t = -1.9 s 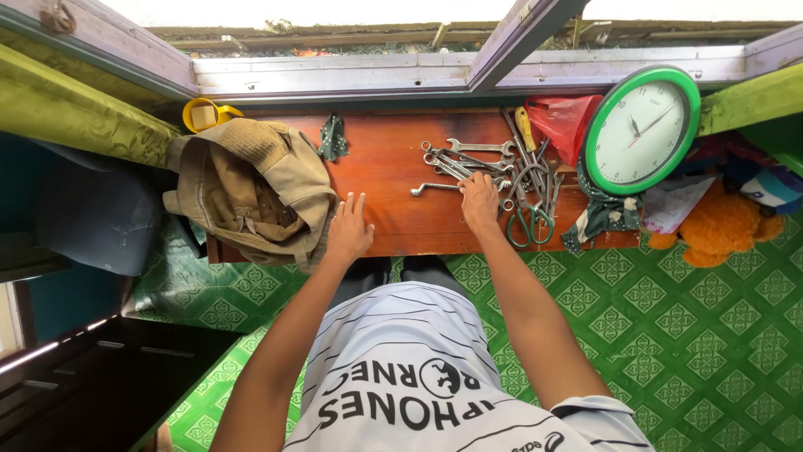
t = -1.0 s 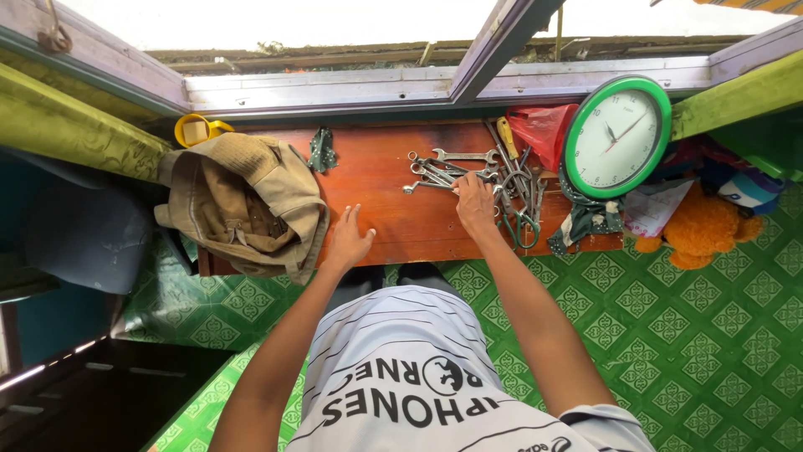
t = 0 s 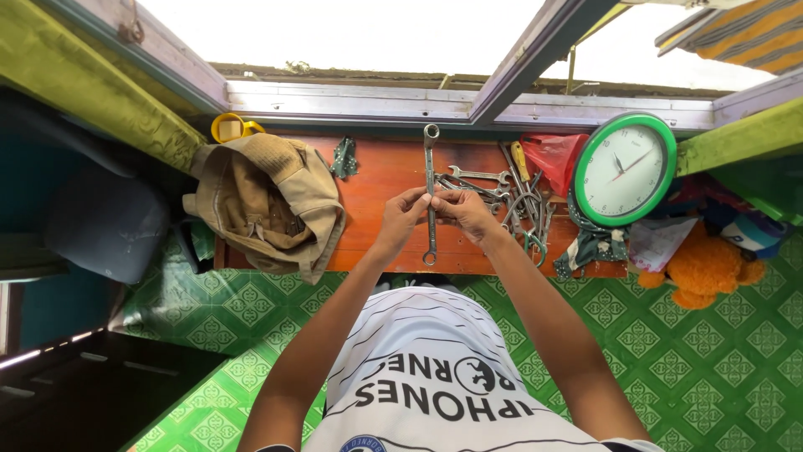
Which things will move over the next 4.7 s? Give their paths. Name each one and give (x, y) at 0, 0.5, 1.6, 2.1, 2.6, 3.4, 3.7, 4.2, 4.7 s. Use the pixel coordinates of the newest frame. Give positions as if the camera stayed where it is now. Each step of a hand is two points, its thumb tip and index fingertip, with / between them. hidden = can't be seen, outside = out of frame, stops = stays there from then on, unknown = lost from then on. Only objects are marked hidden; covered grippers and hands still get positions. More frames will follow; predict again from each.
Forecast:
offset ring wrench: (430, 195) (381, 198) (283, 202) (323, 183) (412, 187) (429, 184) (429, 186) (428, 176) (423, 176)
small dark green dotted rag: (344, 158) (344, 158) (344, 158) (369, 188) (418, 193) (421, 195) (411, 213) (406, 222) (400, 229)
left hand: (427, 196)/(436, 188) (378, 194)/(389, 191) (285, 204)/(289, 194) (322, 187)/(330, 176) (409, 195)/(413, 182) (428, 206)/(416, 183) (429, 213)/(418, 199) (426, 223)/(417, 222) (409, 233)/(402, 228)
right hand: (436, 199)/(431, 200) (394, 198)/(400, 203) (332, 180)/(334, 158) (365, 173)/(366, 163) (416, 195)/(419, 173) (446, 213)/(430, 211) (435, 218)/(429, 204) (424, 211)/(429, 212) (420, 201)/(428, 213)

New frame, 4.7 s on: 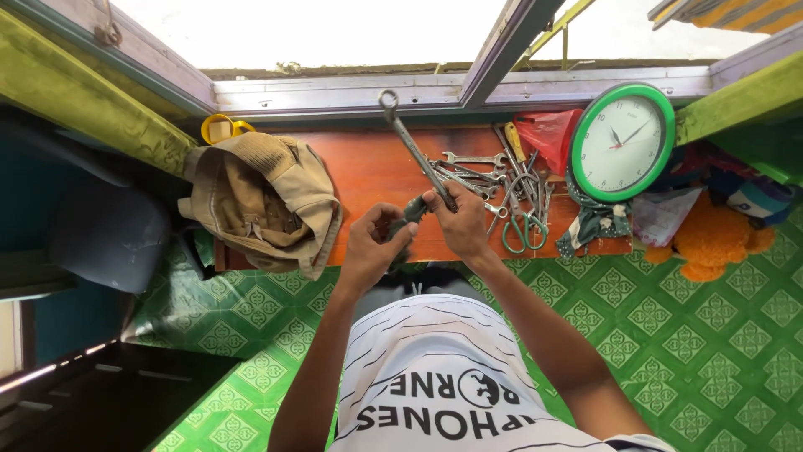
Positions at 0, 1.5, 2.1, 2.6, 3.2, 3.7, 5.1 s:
offset ring wrench: (425, 167) (419, 231) (421, 215) (425, 211) (418, 215) (419, 230) (413, 209)
small dark green dotted rag: (405, 222) (393, 186) (414, 198) (432, 206) (412, 200) (416, 191) (430, 230)
left hand: (413, 227)/(406, 222) (371, 185)/(394, 166) (414, 196)/(424, 198) (436, 220)/(437, 221) (424, 215)/(423, 207) (401, 214)/(414, 216) (425, 227)/(431, 208)
right hand: (423, 193)/(433, 204) (446, 253)/(434, 259) (434, 241)/(439, 233) (454, 231)/(437, 251) (430, 239)/(426, 239) (444, 252)/(431, 267) (434, 243)/(432, 221)

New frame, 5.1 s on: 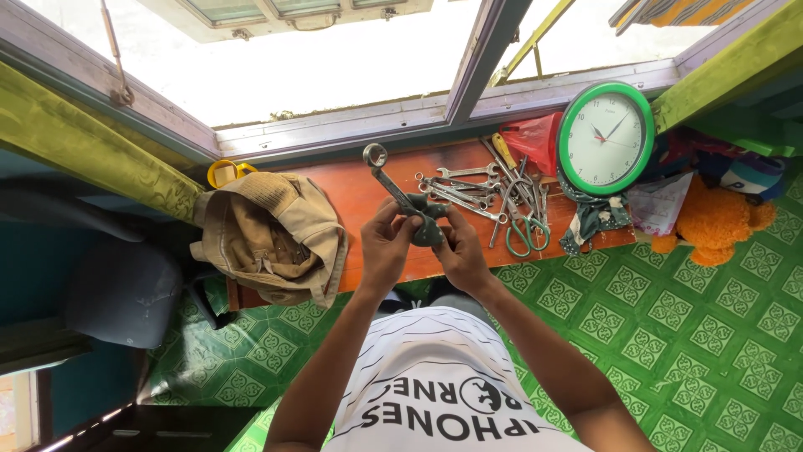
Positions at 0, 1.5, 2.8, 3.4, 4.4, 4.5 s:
offset ring wrench: (408, 205) (379, 235) (387, 190) (448, 109) (483, 116) (483, 117)
small dark green dotted rag: (425, 220) (374, 231) (384, 243) (401, 185) (400, 190) (394, 186)
left hand: (420, 218)/(423, 199) (354, 219)/(357, 203) (382, 233)/(386, 223) (406, 189)/(400, 175) (397, 188)/(397, 181) (392, 187)/(392, 176)
right hand: (432, 236)/(427, 216) (406, 248)/(395, 268) (390, 210)/(375, 187) (448, 111)/(442, 99) (466, 134)/(471, 110) (462, 138)/(468, 115)

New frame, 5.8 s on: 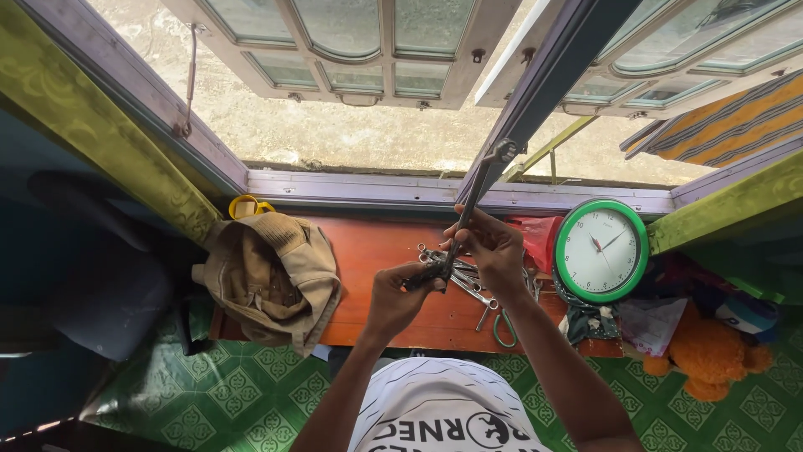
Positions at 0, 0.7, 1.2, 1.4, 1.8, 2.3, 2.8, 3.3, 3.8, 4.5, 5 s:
offset ring wrench: (465, 216) (431, 245) (438, 253) (442, 254) (448, 277) (427, 253) (421, 240) (419, 246) (422, 244) (421, 234) (428, 260)
small dark green dotted rag: (430, 274) (420, 234) (428, 225) (426, 230) (434, 240) (400, 221) (421, 228) (413, 224) (428, 242) (435, 256) (437, 261)
left hand: (441, 281)/(441, 267) (396, 233)/(415, 222) (422, 237)/(423, 214) (425, 238)/(423, 214) (426, 240)/(431, 221) (402, 230)/(390, 208) (422, 237)/(421, 221) (418, 231)/(411, 214) (429, 244)/(427, 229) (434, 262)/(436, 243) (431, 266)/(438, 254)
right hand: (460, 234)/(459, 207) (437, 254)/(432, 243) (442, 257)/(432, 259) (447, 256)/(434, 268) (461, 270)/(450, 299) (438, 260)/(429, 283) (435, 258)/(426, 286) (433, 276)/(433, 290) (447, 278)/(437, 292) (446, 273)/(433, 284) (461, 282)/(453, 304)

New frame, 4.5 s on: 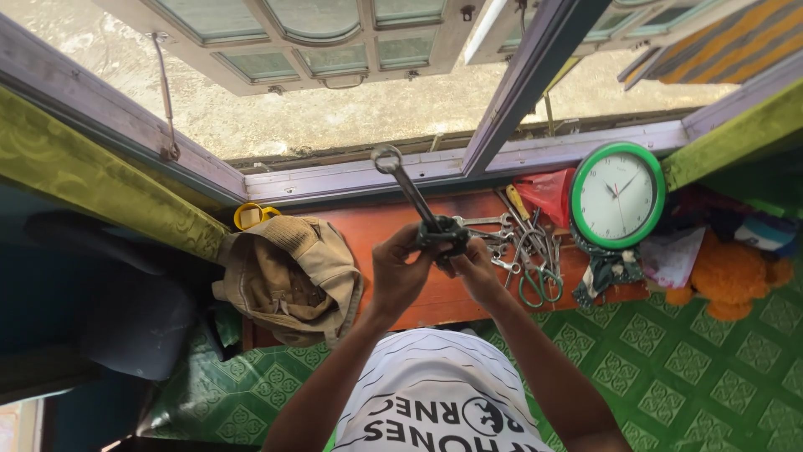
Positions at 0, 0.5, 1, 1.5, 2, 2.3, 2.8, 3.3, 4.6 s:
offset ring wrench: (425, 216) (437, 241) (417, 239) (417, 238) (412, 185) (420, 200) (454, 201) (473, 190) (448, 188)
small dark green dotted rag: (443, 239) (446, 242) (427, 236) (418, 235) (422, 240) (425, 256) (442, 258) (431, 251) (396, 256)
left hand: (442, 245)/(442, 225) (440, 247)/(445, 235) (423, 240)/(421, 226) (416, 241)/(414, 223) (419, 241)/(417, 228) (424, 253)/(427, 245) (439, 260)/(441, 244) (429, 260)/(422, 238) (397, 263)/(396, 249)
right hand: (457, 253)/(445, 265) (473, 260)/(469, 282) (459, 261)/(443, 272) (438, 261)/(427, 279) (425, 250)/(428, 260) (447, 243)/(430, 203) (445, 226)/(443, 206) (462, 208)/(466, 172) (429, 227)/(448, 172)

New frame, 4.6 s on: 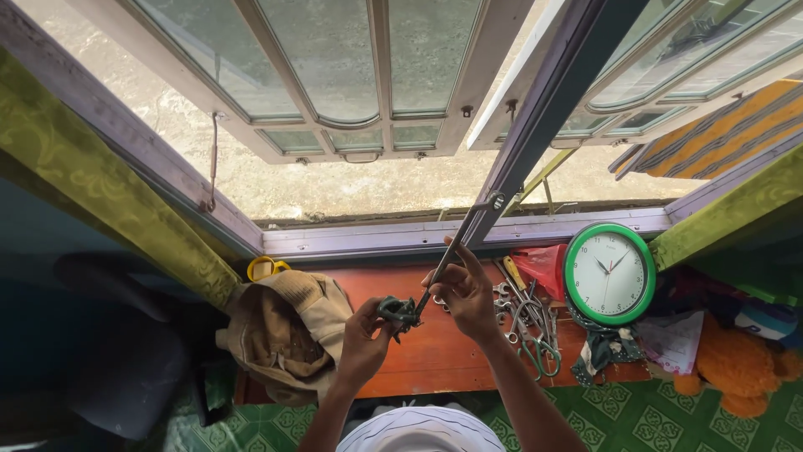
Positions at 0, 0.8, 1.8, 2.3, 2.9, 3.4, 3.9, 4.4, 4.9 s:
offset ring wrench: (449, 252) (451, 277) (427, 290) (441, 292) (453, 260) (443, 251) (455, 283) (469, 287) (435, 301)
small dark green dotted rag: (398, 314) (425, 319) (406, 311) (427, 316) (420, 310) (404, 297) (427, 297) (436, 300) (417, 304)
left hand: (398, 321)/(398, 307) (418, 321)/(419, 306) (406, 307)/(407, 290) (422, 309)/(423, 295) (415, 320)/(418, 300) (401, 314)/(403, 286) (429, 312)/(403, 258) (442, 320)/(406, 259) (429, 328)/(394, 265)
right hand: (431, 287)/(449, 238) (452, 292)/(445, 265) (423, 296)/(416, 289) (434, 309)/(430, 291) (444, 273)/(441, 260) (435, 263)/(434, 247) (462, 287)/(452, 283) (474, 280)/(461, 291) (422, 307)/(420, 303)

